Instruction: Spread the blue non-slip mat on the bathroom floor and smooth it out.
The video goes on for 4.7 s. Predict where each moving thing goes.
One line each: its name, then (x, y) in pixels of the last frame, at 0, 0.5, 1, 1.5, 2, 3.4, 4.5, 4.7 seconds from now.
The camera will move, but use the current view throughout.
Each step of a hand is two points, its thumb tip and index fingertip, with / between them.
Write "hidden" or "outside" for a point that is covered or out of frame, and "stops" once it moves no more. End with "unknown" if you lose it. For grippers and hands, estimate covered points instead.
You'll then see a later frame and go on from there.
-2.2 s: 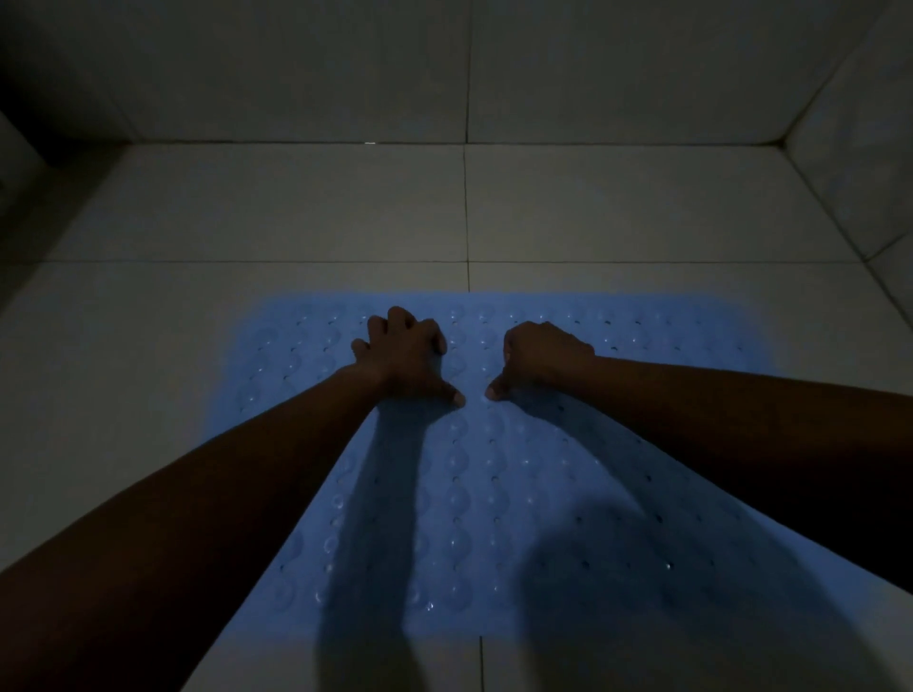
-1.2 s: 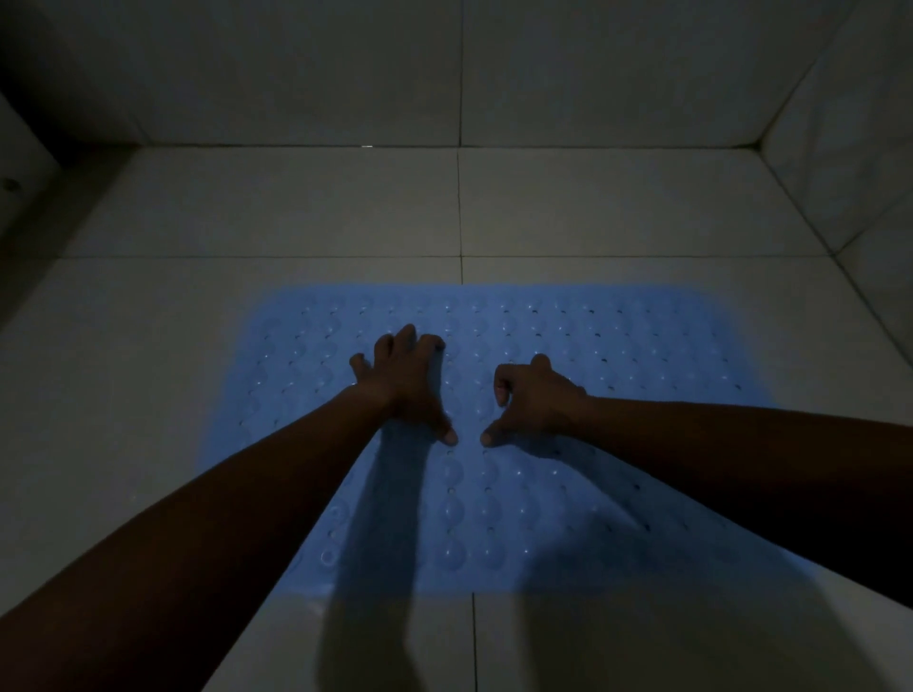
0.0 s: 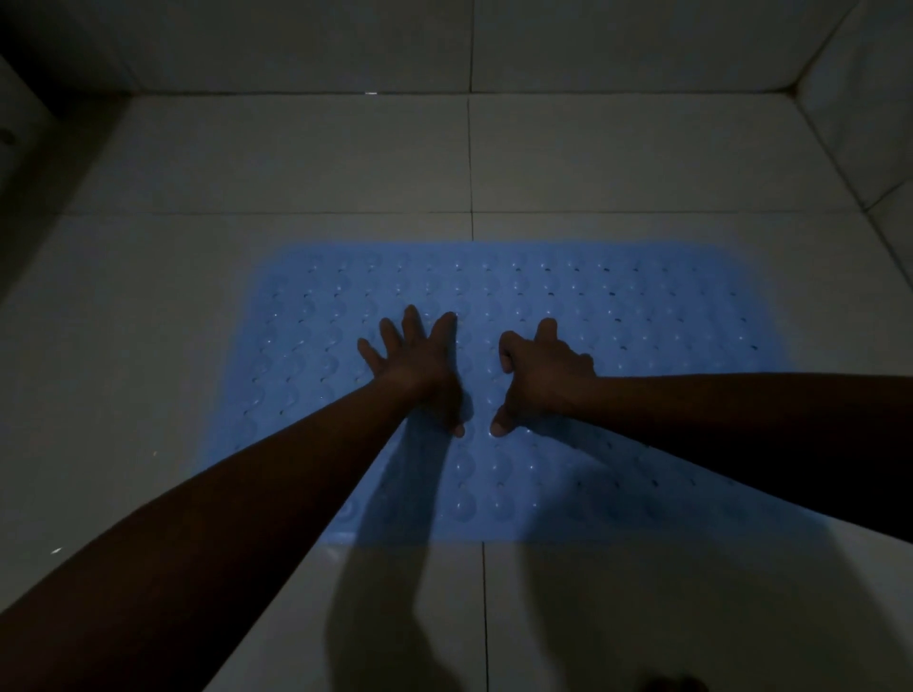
left hand: (463, 428)/(447, 309) (468, 463)/(461, 335) (464, 495)/(459, 360) (464, 497)/(463, 356) (537, 290)/(503, 278) (538, 281)/(490, 262) (542, 315)/(509, 295) (549, 335)/(511, 304)
right hand: (490, 436)/(508, 367) (492, 468)/(497, 373) (497, 510)/(500, 380) (497, 509)/(497, 371) (549, 279)/(566, 271) (532, 290)/(572, 270) (545, 318)/(583, 301) (552, 339)/(579, 318)

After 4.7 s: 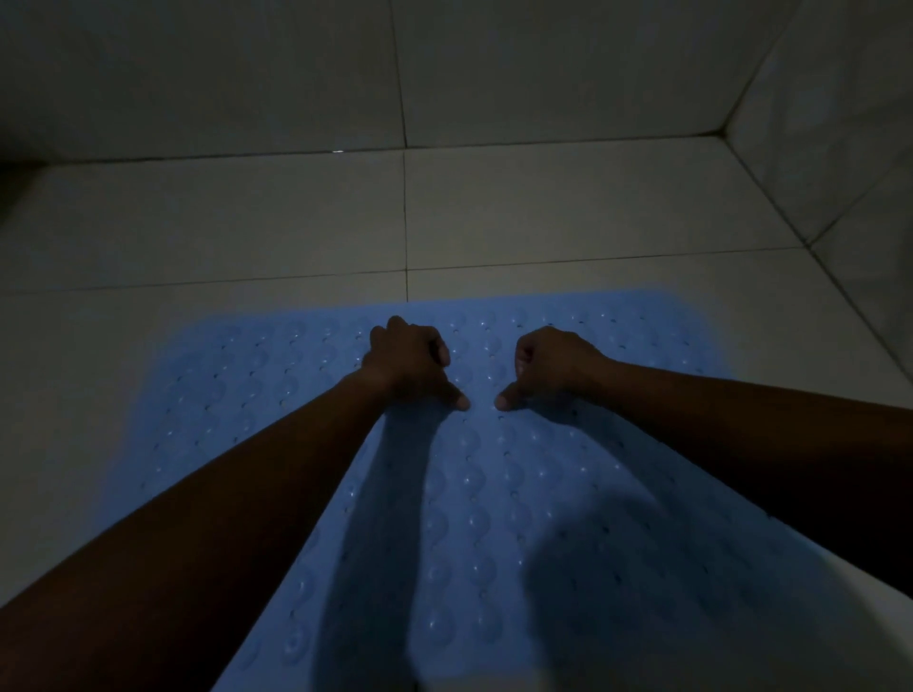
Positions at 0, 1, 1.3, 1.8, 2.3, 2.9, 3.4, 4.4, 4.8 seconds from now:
left hand: (487, 406)/(447, 371) (475, 437)/(446, 367) (478, 438)/(447, 364) (477, 475)/(449, 370) (482, 519)/(453, 388) (483, 518)/(459, 386) (488, 561)/(479, 412) (495, 610)/(486, 438) (492, 612)/(482, 437)
right hand: (493, 408)/(524, 381) (492, 453)/(527, 402) (484, 449)/(525, 399) (499, 487)/(529, 429) (505, 524)/(528, 468) (505, 535)/(531, 470) (520, 577)/(530, 481) (521, 625)/(518, 496) (525, 628)/(521, 503)

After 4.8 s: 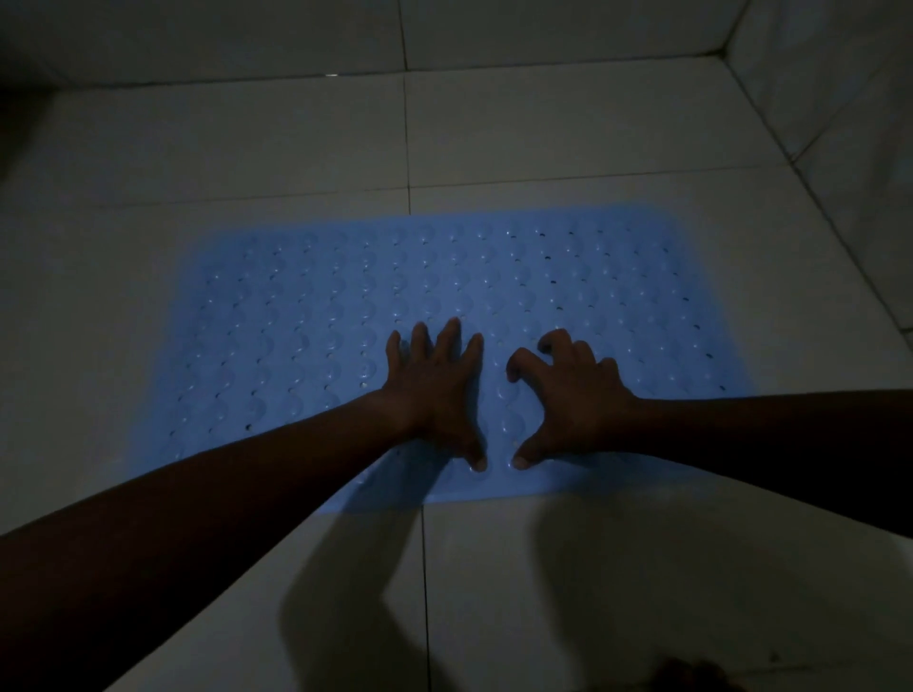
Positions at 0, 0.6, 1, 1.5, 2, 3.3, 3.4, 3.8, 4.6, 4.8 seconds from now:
left hand: (484, 460)/(477, 326) (530, 230)/(494, 220) (526, 225)/(478, 218) (517, 245)/(492, 228) (528, 255)/(485, 234) (533, 293)/(500, 261) (532, 293)/(500, 259) (528, 297)/(495, 241) (539, 323)/(502, 250) (539, 322)/(502, 260)
right hand: (509, 467)/(509, 378) (548, 236)/(566, 235) (527, 225)/(571, 223) (538, 244)/(559, 237) (535, 246)/(563, 235) (551, 297)/(579, 281) (552, 302)/(579, 280) (540, 299)/(582, 270) (554, 330)/(582, 298) (554, 328)/(581, 299)

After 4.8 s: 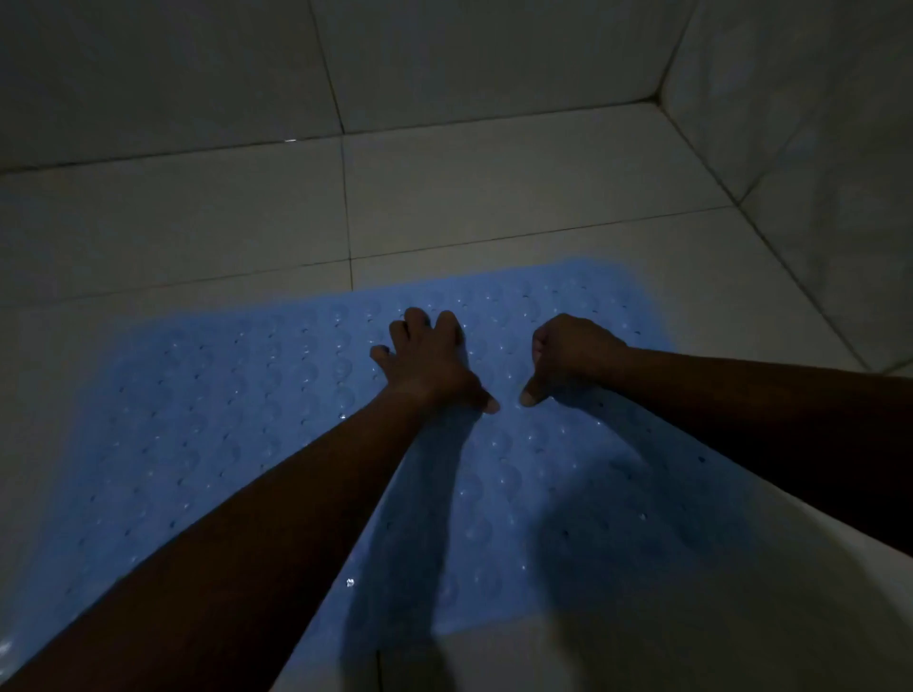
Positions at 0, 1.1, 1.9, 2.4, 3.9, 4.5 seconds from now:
left hand: (500, 403)/(455, 334) (518, 482)/(479, 360) (524, 510)/(489, 378) (517, 514)/(489, 373) (534, 295)/(510, 287) (535, 283)/(489, 280)
right hand: (517, 406)/(543, 371) (538, 464)/(550, 416) (549, 498)/(550, 426) (560, 522)/(551, 429) (553, 302)/(572, 300) (548, 284)/(571, 277)

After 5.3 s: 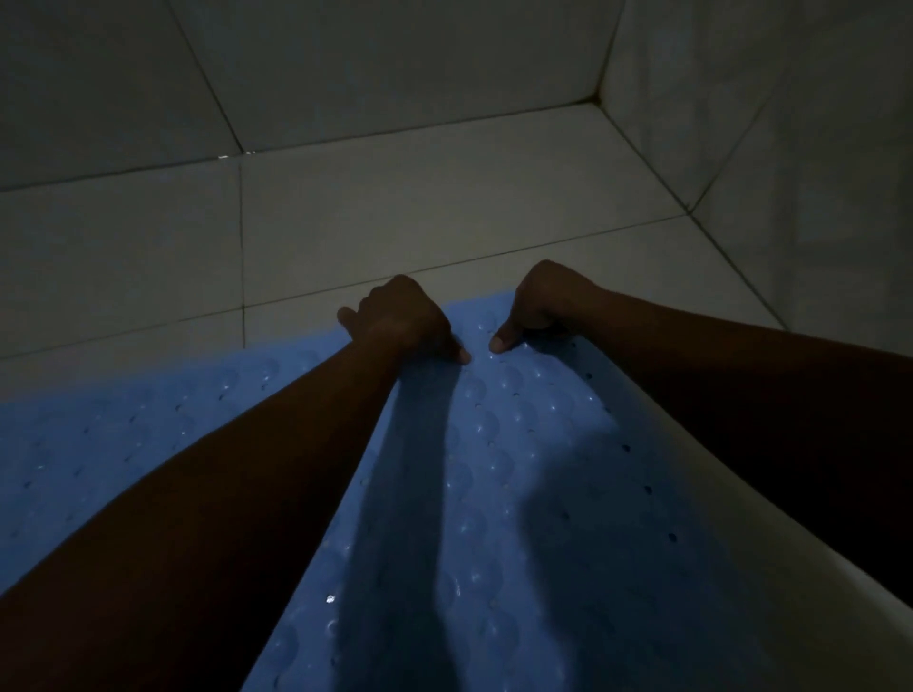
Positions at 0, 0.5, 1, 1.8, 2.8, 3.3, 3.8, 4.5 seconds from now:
left hand: (482, 354)/(412, 324) (485, 389)/(426, 353) (492, 404)/(444, 372) (509, 441)/(461, 374) (523, 503)/(448, 379) (522, 501)/(454, 378) (542, 548)/(483, 404) (558, 620)/(495, 431)
right hand: (480, 350)/(534, 314) (504, 383)/(530, 357) (502, 392)/(538, 371) (511, 426)/(558, 402) (545, 487)/(584, 453) (547, 502)/(576, 474) (573, 548)/(595, 504) (601, 606)/(591, 522)

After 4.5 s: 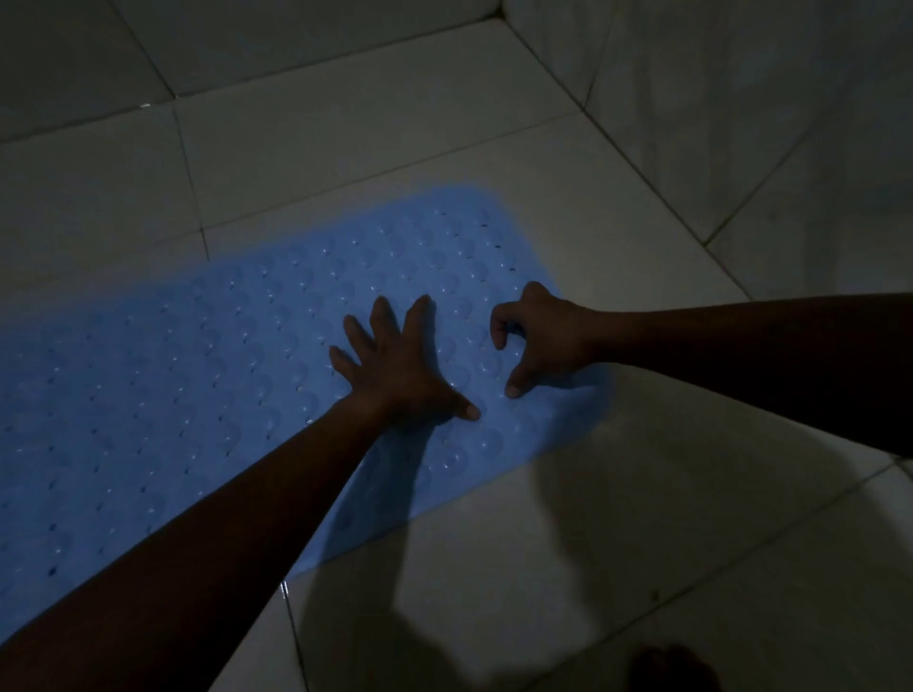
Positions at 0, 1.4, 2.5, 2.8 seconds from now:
left hand: (479, 412)/(422, 292) (488, 437)/(450, 305) (436, 203)/(404, 207) (449, 205)/(400, 205)
right hand: (508, 396)/(499, 344) (527, 436)/(508, 355) (455, 213)/(479, 210) (479, 222)/(494, 213)

